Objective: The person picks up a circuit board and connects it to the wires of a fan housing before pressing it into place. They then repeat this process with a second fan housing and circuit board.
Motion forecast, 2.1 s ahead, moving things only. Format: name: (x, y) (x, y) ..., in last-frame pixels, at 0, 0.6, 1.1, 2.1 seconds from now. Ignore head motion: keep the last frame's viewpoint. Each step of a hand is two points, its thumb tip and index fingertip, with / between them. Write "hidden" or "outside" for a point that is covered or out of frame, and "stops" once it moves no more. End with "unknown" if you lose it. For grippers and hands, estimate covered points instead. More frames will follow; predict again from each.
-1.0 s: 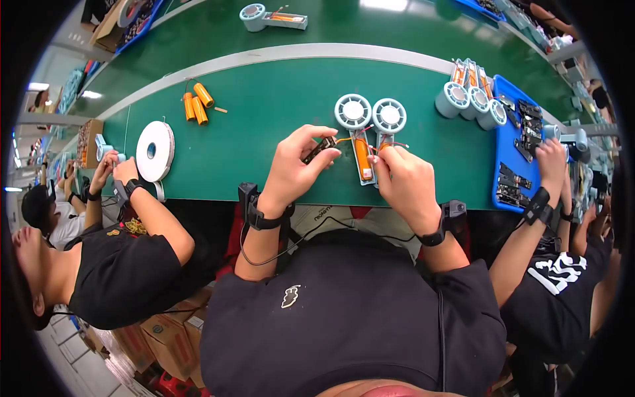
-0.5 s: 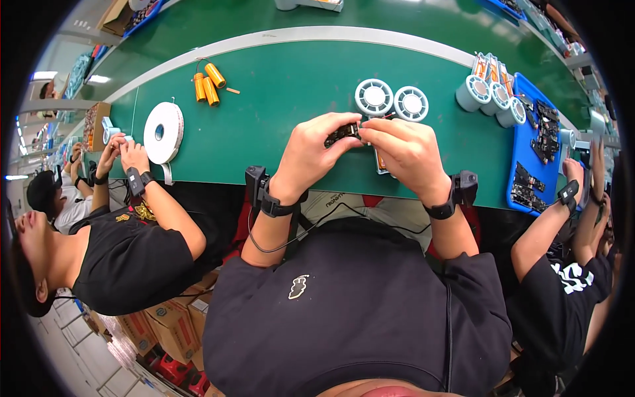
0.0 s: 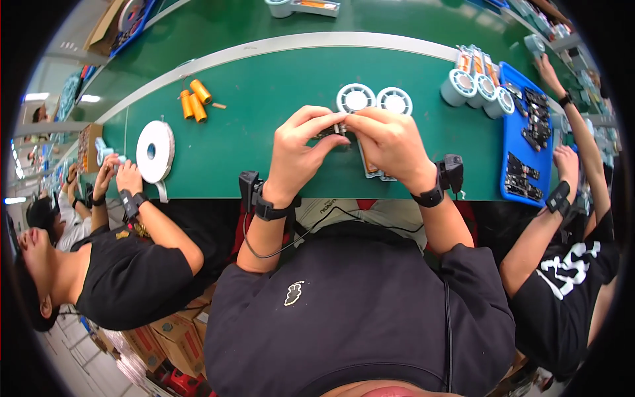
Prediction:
small black circuit board: (330, 130) (316, 132) (323, 134) (338, 138)
left hand: (345, 143)/(345, 117) (315, 138)/(319, 113) (324, 140)/(328, 119) (338, 146)/(341, 122)
right hand: (355, 129)/(347, 121) (335, 138)/(335, 128) (338, 145)/(340, 136) (376, 143)/(371, 135)

